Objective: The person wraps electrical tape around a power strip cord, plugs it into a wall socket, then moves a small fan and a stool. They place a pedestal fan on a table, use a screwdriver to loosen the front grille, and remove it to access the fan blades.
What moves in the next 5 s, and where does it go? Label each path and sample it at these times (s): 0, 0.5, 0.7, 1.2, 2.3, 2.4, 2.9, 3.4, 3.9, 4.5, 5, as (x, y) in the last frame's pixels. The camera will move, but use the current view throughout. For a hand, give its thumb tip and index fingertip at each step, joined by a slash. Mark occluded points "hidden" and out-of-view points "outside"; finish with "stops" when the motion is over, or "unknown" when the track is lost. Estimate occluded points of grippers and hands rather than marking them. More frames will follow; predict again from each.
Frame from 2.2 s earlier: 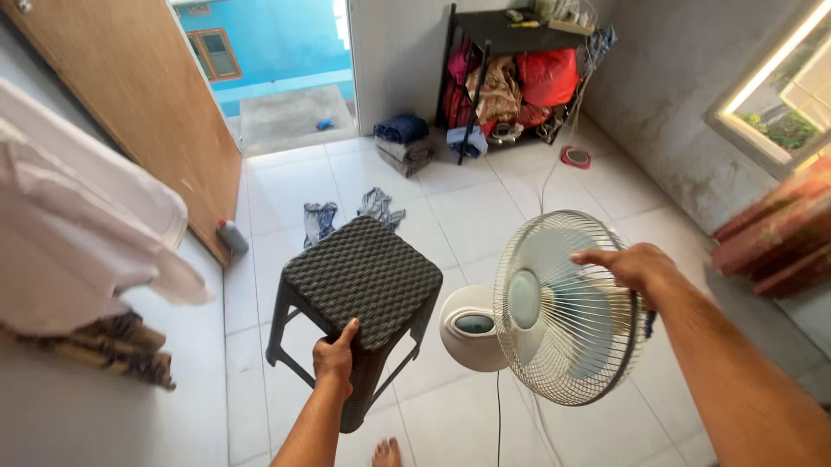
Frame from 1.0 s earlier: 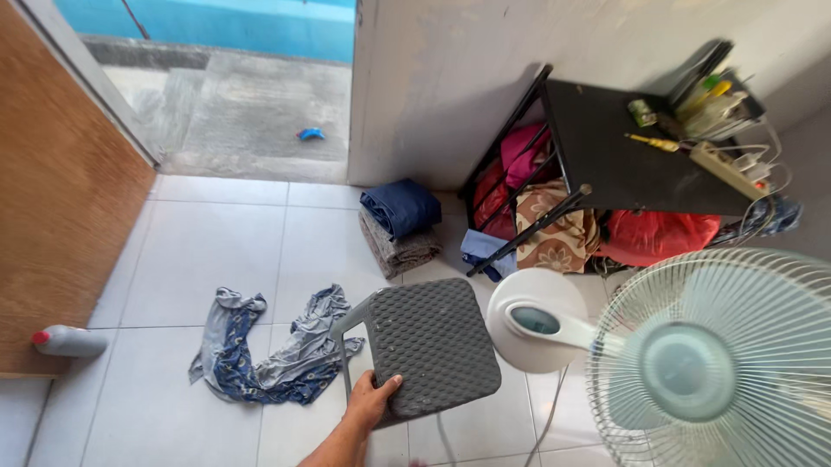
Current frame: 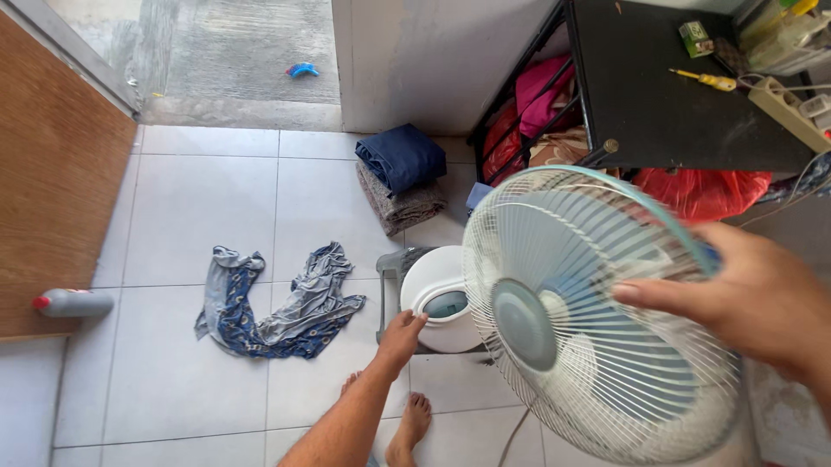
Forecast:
white fan with blue blades: (571, 314) (508, 308) (520, 303) (670, 348) (597, 312) (602, 317) (582, 321) (588, 321) (611, 325) (499, 284) (495, 310)
small blue patterned rag: (702, 253) (660, 281) (644, 292) (689, 322) (570, 240) (586, 218) (581, 217) (573, 259) (589, 272) (618, 336) (621, 322)
left hand: (424, 313)/(413, 311) (431, 289)/(441, 293) (429, 276)/(434, 276) (676, 237)/(651, 155) (550, 259)/(507, 220) (553, 257)/(512, 208) (537, 264)/(496, 217) (549, 249)/(506, 209) (571, 251)/(529, 210) (410, 388)/(412, 379) (422, 313)/(439, 314)
right hand: (630, 291)/(662, 270) (537, 242)/(572, 237) (655, 261)/(637, 261) (704, 332)/(698, 306) (581, 251)/(563, 227) (592, 228)/(584, 201) (590, 210)/(575, 198) (586, 250)/(575, 244) (613, 271)/(611, 265) (604, 328)/(557, 276) (614, 294)/(581, 260)

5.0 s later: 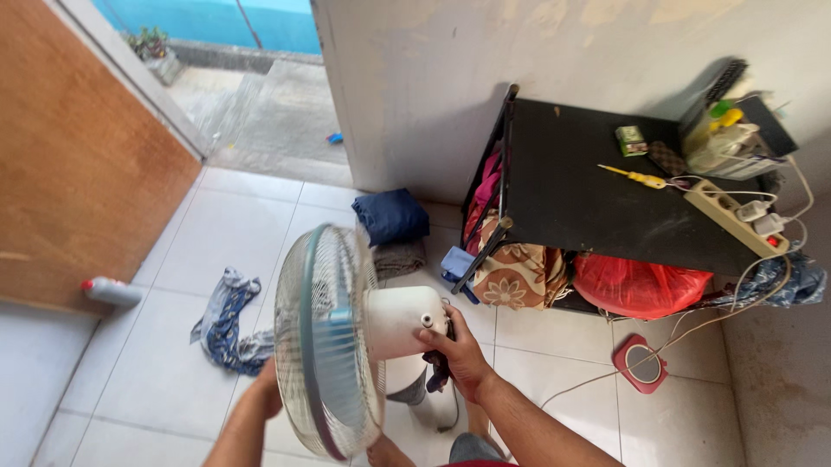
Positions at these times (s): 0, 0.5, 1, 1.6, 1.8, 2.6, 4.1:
white fan with blue blades: (348, 337) (354, 312) (496, 202) (819, 60) (749, 52) (631, 38) (547, 62)
small blue patterned rag: (439, 366) (457, 333) hidden hidden hidden hidden hidden
left hand: (300, 331)/(321, 338) (322, 291)/(359, 296) (376, 225)/(449, 220) (712, 52)/(708, 81) (657, 51)/(658, 75) (563, 55)/(578, 72) (635, 112)/(627, 98)
right hand: (421, 334)/(430, 308) (434, 284)/(434, 267) (692, 115)/(635, 128) outside outside outside (638, 182)/(642, 190)

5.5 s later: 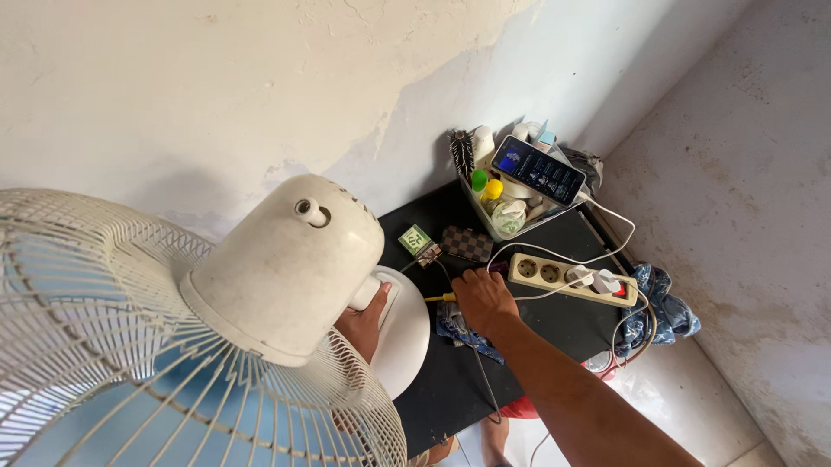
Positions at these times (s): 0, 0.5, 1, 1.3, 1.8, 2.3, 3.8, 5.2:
white fan with blue blades: (247, 324) (242, 318) (222, 332) (247, 325) (311, 285) (343, 286) (323, 232) (330, 230)
yellow screwdriver: (444, 297) (444, 297) (442, 301) (454, 263) hidden hidden (462, 349) hidden
left hand: (407, 289)/(389, 277) (402, 288)/(384, 279) (386, 282)/(369, 277) (383, 279)/(372, 272) (330, 317)/(345, 302) (156, 320)/(200, 270) (349, 322)/(363, 309) (363, 327)/(362, 317)
right hand: (464, 299)/(458, 288) (466, 302)/(462, 290) (466, 302)/(480, 290) (481, 295)/(484, 292) (465, 346)/(453, 325) (486, 316)/(456, 304) (473, 376)/(464, 358) (443, 308)/(446, 306)

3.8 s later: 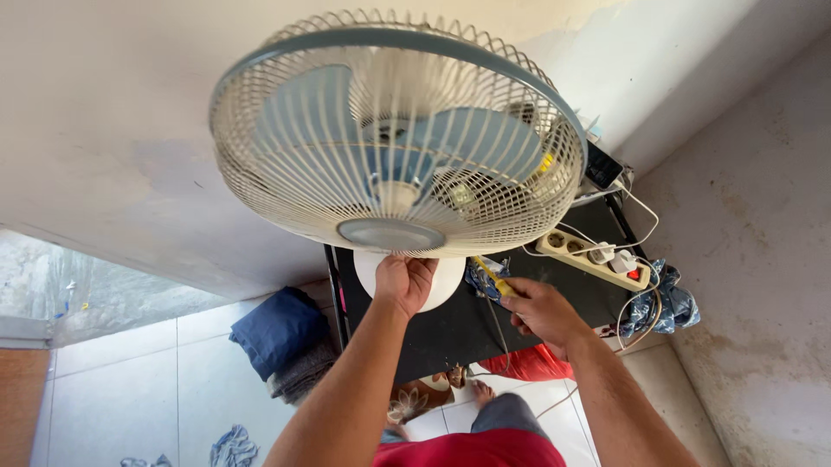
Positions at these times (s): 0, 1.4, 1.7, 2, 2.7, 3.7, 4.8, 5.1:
right hand: (502, 299)/(495, 287) (490, 234)/(492, 235) (493, 233)/(496, 237) (490, 228)/(492, 233) (488, 224)/(491, 232) (484, 239)/(481, 235) (486, 246)/(484, 233) (484, 238)/(486, 233)

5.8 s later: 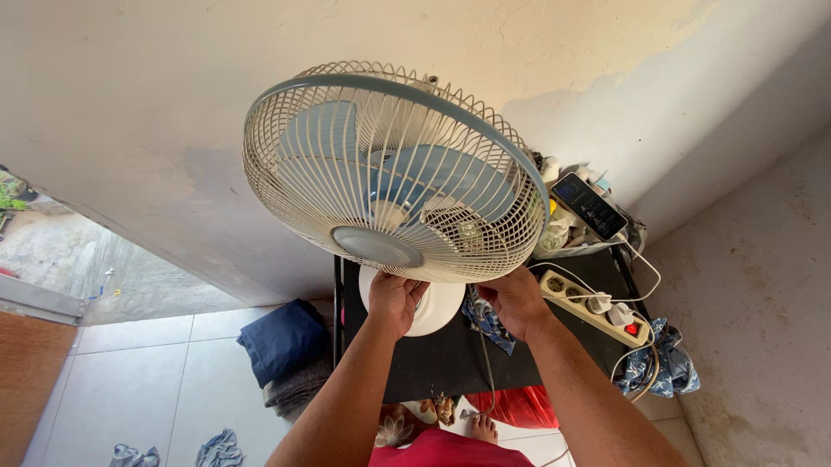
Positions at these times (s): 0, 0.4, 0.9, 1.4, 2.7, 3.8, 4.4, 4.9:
white fan with blue blades: (396, 184) (395, 189) (392, 192) (370, 192) (449, 209) (461, 236) (453, 209) (412, 185)
left hand: (407, 263)/(412, 258) (405, 265)/(411, 259) (404, 266)/(407, 260) (406, 268)/(406, 257) (427, 270)/(429, 267) (426, 276)/(436, 278) (425, 274)/(428, 269) (418, 267)/(412, 252)
right hand: (478, 271)/(478, 266) (484, 252)/(479, 256) (471, 271)/(473, 276) (468, 271)/(469, 280) (501, 258)/(494, 260) (509, 267)/(501, 261) (501, 256)/(488, 256) (492, 253)/(482, 255)

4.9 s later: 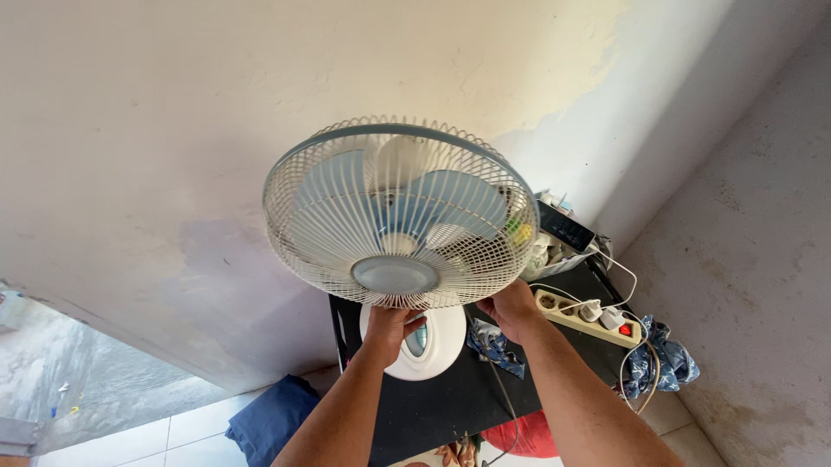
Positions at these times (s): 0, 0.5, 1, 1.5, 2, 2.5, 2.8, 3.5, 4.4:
white fan with blue blades: (400, 223) (400, 227) (423, 229) (417, 228) (365, 228) (365, 216) (366, 210) (440, 219) (441, 220)
yellow screwdriver: hidden hidden hidden hidden hidden (471, 287) (476, 283) (460, 296) (435, 309)
left hand: (418, 297)/(409, 285) (421, 296)/(418, 291) (424, 300)/(421, 293) (418, 299)/(414, 290) (403, 303)/(400, 297) (401, 297)/(395, 275) (403, 292)/(401, 276) (409, 293)/(412, 283) (408, 304)/(403, 294)
right hand: (483, 271)/(475, 276) (482, 277)/(479, 278) (487, 269)/(483, 284) (486, 276)/(481, 284) (475, 297)/(473, 296) (467, 289)/(468, 280) (477, 278)/(481, 266) (474, 305)/(477, 293) (444, 300)/(446, 295)

